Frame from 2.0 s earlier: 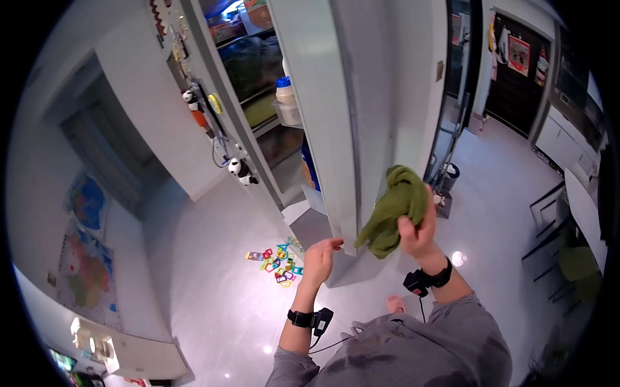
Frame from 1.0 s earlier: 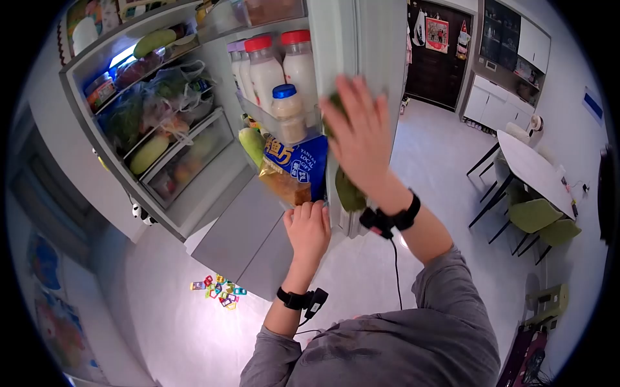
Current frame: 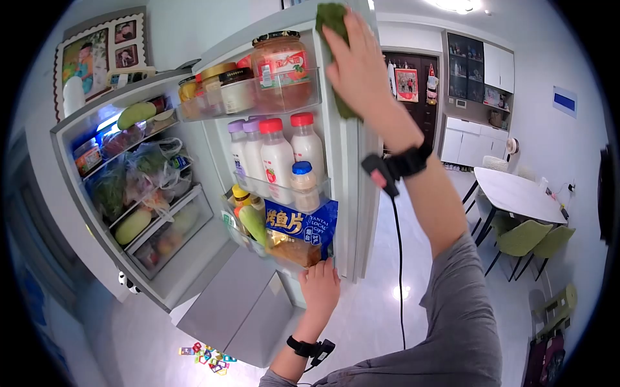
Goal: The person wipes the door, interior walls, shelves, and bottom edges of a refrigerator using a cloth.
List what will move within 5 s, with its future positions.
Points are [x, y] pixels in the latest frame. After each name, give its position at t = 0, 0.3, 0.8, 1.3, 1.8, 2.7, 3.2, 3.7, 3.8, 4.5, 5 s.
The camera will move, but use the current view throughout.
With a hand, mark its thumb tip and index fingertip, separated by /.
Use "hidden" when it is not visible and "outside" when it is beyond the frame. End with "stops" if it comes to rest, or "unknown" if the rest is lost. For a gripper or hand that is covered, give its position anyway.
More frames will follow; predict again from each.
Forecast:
green cloth: [334, 44] [351, 92] [354, 217] [352, 277] [366, 265] [355, 276] [339, 272] [317, 261] [316, 278] [270, 248] [258, 239]
refrigerator door with shelves: [271, 145] [277, 145] [293, 170] [300, 176] [299, 180] [300, 174] [296, 173] [284, 182] [286, 180] [288, 170] [287, 166]
left hand: [335, 270]/[329, 259] [338, 267]/[332, 255] [330, 262]/[333, 255] [335, 259]/[337, 252] [332, 261]/[335, 256] [336, 257]/[338, 254] [291, 255]/[292, 249] [294, 252]/[300, 242] [296, 253]/[301, 242] [286, 255]/[279, 239] [272, 244]/[260, 230]
right hand: [337, 61]/[325, 29] [343, 75]/[341, 42] [355, 235]/[349, 222] [355, 293]/[353, 281] [363, 273]/[369, 264] [358, 284]/[359, 270] [335, 284]/[339, 274] [302, 275]/[303, 261] [292, 271]/[293, 258] [309, 248]/[305, 240] [312, 245]/[304, 238]

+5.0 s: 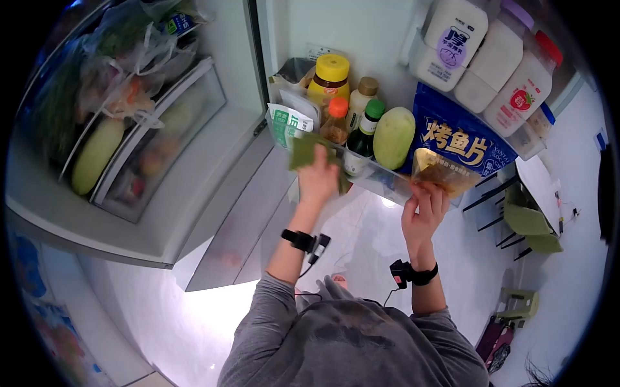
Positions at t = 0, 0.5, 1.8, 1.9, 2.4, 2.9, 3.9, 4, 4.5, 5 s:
green cloth: [312, 153] [379, 192] [228, 127] [210, 145] [163, 213] [201, 292] [206, 176] [223, 137] [172, 224] [187, 181]
refrigerator door with shelves: [417, 63] [414, 75] [347, 74] stops
left hand: [333, 164]/[317, 140] [391, 212]/[402, 195] [164, 234]/[156, 225] [168, 232]/[159, 223] [164, 262]/[156, 253] [150, 299]/[139, 290] [167, 252]/[162, 242] [165, 254]/[159, 245] [167, 267]/[162, 256] [158, 284]/[153, 274]
right hand: [416, 197]/[412, 185] [421, 198]/[417, 193] [216, 136]/[214, 125] [204, 157]/[199, 145] [157, 232]/[145, 231] [197, 282]/[185, 290] [219, 175]/[206, 166] [228, 136]/[220, 126] [174, 236]/[164, 236] [190, 190]/[180, 185]

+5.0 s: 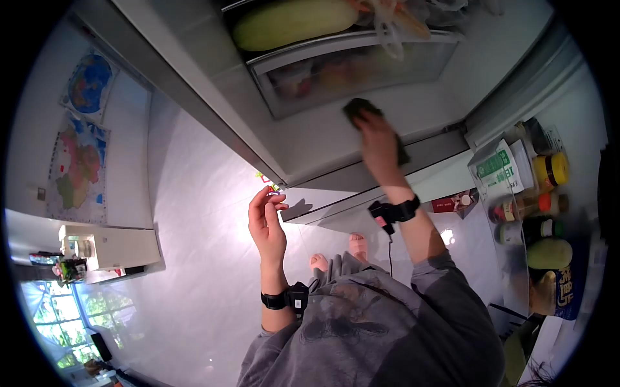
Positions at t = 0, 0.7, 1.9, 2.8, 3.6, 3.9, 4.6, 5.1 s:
green cloth: [368, 120] [355, 186] [425, 110] [438, 99] [337, 132] [321, 204] [411, 164] [271, 251]
left hand: [268, 203]/[268, 187] [279, 206]/[281, 191] [314, 150]/[309, 130] [318, 149]/[312, 128] [293, 193]/[298, 176] [270, 200]/[280, 194] [247, 222]/[256, 216] [204, 259]/[211, 252]
right hand: [364, 130]/[357, 117] [362, 185]/[356, 173] [426, 104]/[425, 95] [438, 94]/[437, 84] [290, 141]/[285, 137] [315, 205]/[306, 201] [399, 163]/[397, 149] [263, 243]/[251, 236]

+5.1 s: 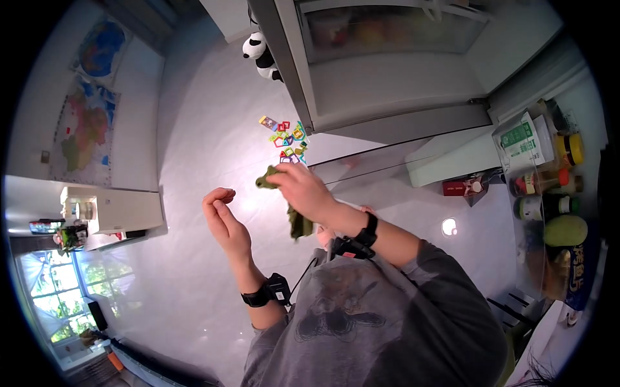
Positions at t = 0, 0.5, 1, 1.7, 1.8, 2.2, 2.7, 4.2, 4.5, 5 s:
green cloth: [291, 198] [380, 109] [327, 155] [374, 145] [363, 148] [316, 174] [478, 113] [477, 111] [497, 115] [478, 99]
left hand: [217, 200]/[225, 192] [250, 173]/[259, 168] [242, 180]/[251, 174] [249, 176]/[260, 171] [251, 174]/[262, 169] [243, 179]/[252, 171] [341, 128]/[349, 129] [478, 108]/[478, 90] [498, 114]/[501, 102] [488, 116]/[494, 106]
right hand: [283, 189]/[271, 180] [370, 116]/[376, 105] [277, 176]/[269, 172] [324, 138]/[321, 131] [313, 141]/[312, 135] [306, 173]/[301, 163] [469, 115]/[480, 106] [480, 153]/[485, 139] [492, 167]/[492, 157] [492, 174]/[493, 161]

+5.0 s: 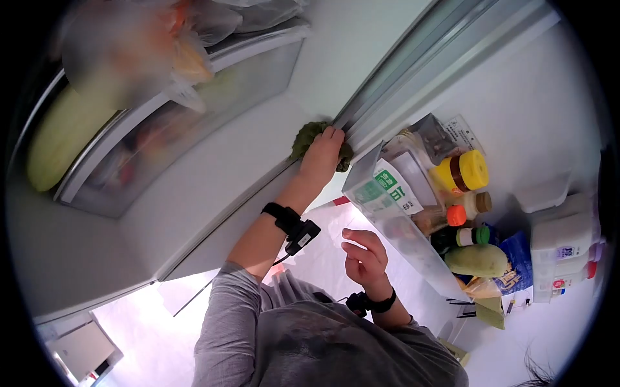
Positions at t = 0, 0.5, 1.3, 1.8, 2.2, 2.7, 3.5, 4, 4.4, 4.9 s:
green cloth: [318, 142] [470, 40] [523, 5] [404, 92] [528, 74] [458, 127] [568, 168] [557, 143] [547, 184] [522, 140]
left hand: [336, 156]/[340, 142] [469, 45]/[474, 11] unknown
right hand: [350, 248]/[344, 244] [369, 256]/[366, 254] [475, 230]/[490, 220] [455, 248]/[469, 242] [447, 253]/[463, 247] [444, 262]/[458, 257] [426, 249]/[444, 233] [427, 250]/[442, 238] stops

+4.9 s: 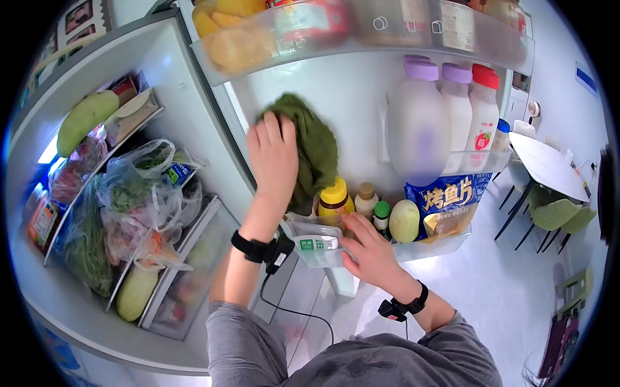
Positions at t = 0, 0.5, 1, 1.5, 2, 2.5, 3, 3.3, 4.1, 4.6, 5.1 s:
green cloth: [308, 145] [351, 112] [336, 164] [277, 188] [197, 234] [148, 55] hidden hidden [159, 369] [230, 377] [243, 347]
left hand: [283, 135]/[282, 117] [329, 87]/[338, 68] [328, 172]/[334, 165] [259, 182]/[263, 168] [185, 246]/[151, 216] [72, 277]/[47, 255] unknown
right hand: [347, 254]/[345, 242] [347, 253]/[345, 242] [349, 252]/[348, 242] [344, 249]/[343, 242] [199, 225]/[190, 193] [150, 37]/[169, 11] unknown

